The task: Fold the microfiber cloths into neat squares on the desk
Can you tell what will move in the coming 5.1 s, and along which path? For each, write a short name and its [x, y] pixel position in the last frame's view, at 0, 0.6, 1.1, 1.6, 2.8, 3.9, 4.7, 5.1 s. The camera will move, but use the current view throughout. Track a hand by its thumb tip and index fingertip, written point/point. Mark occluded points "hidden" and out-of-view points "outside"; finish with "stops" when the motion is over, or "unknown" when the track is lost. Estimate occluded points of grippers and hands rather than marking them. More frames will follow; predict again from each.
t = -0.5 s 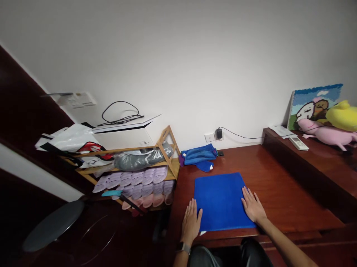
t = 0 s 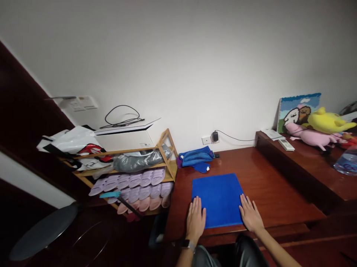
blue microfiber cloth: [218, 199] [218, 199] [218, 199] [218, 199] [218, 199] [218, 199] [216, 199] [236, 193]
left hand: [204, 208]/[202, 196] [203, 217]/[200, 204] [202, 217]/[199, 204] [223, 210]/[219, 198] [213, 195]/[209, 186] [228, 183]/[224, 175] [182, 191]/[181, 186] [182, 191]/[182, 186]
right hand: [239, 207]/[240, 197] [240, 207]/[240, 197] [239, 209]/[240, 198] [240, 210]/[240, 199] [235, 193]/[237, 185] [231, 183]/[232, 176] [211, 198]/[214, 189] [229, 196]/[233, 186]

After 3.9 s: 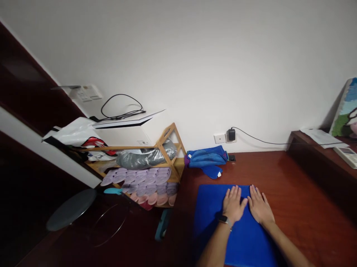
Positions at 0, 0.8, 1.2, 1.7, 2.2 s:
blue microfiber cloth: [234, 222] [229, 222] [257, 218] [268, 176] [269, 168]
left hand: [245, 199]/[240, 187] [187, 199]/[186, 190] stops
right hand: [249, 198]/[250, 188] [221, 217]/[225, 203] [246, 218]/[251, 203] [260, 178]/[261, 169] [262, 169]/[263, 162]

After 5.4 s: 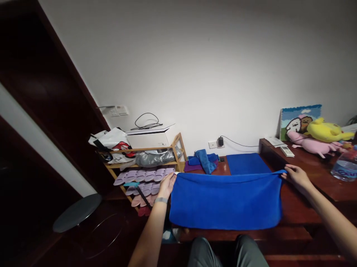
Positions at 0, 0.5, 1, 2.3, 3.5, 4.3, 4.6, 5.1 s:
blue microfiber cloth: [225, 200] [230, 174] [231, 197] [232, 201] stops
left hand: [174, 171]/[170, 172] [170, 183]/[170, 183] [182, 213]/[181, 213] [190, 204]/[191, 194] [194, 187]/[192, 180] stops

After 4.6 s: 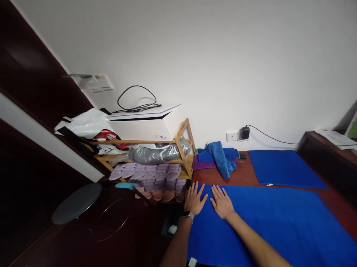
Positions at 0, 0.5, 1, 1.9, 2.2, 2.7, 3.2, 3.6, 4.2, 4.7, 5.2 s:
left hand: [206, 195]/[204, 184] [205, 193]/[204, 183] [206, 193]/[201, 182] [205, 192]/[201, 181] [205, 192]/[201, 181] [212, 227]/[212, 211] [207, 229]/[208, 213] [204, 222]/[204, 210] [206, 192]/[204, 182] stops
right hand: [211, 197]/[212, 187] [310, 201]/[312, 192] [293, 194]/[295, 182] [309, 199]/[311, 188] [309, 198]/[310, 188] [221, 228]/[221, 211] [316, 240]/[311, 223] [343, 245]/[337, 227] [237, 195]/[236, 184] [304, 198]/[304, 187] [286, 192]/[287, 184]

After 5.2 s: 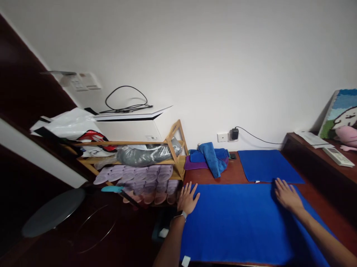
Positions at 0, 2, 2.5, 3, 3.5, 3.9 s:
blue microfiber cloth: [247, 221] [248, 219] [248, 220] [241, 222] [207, 232] [206, 230]
left hand: [198, 193]/[196, 184] outside/[332, 255] unknown
right hand: [271, 189]/[271, 181] [301, 189]/[292, 184] [298, 189]/[292, 187] [271, 172]/[267, 170] [186, 186]/[184, 187] [184, 193]/[183, 191]

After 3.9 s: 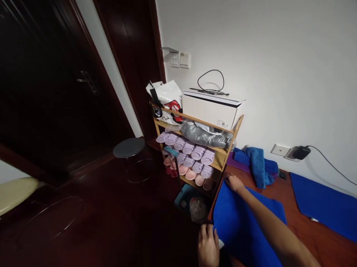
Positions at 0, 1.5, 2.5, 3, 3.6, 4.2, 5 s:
blue microfiber cloth: [245, 226] outside outside [267, 244] [264, 240] [264, 237] [264, 234]
left hand: [211, 231]/[215, 227] outside/[353, 248] [302, 220]/[294, 218] [276, 214]/[279, 206] [260, 205]/[253, 195] [256, 212]/[254, 200] [272, 207]/[272, 197]

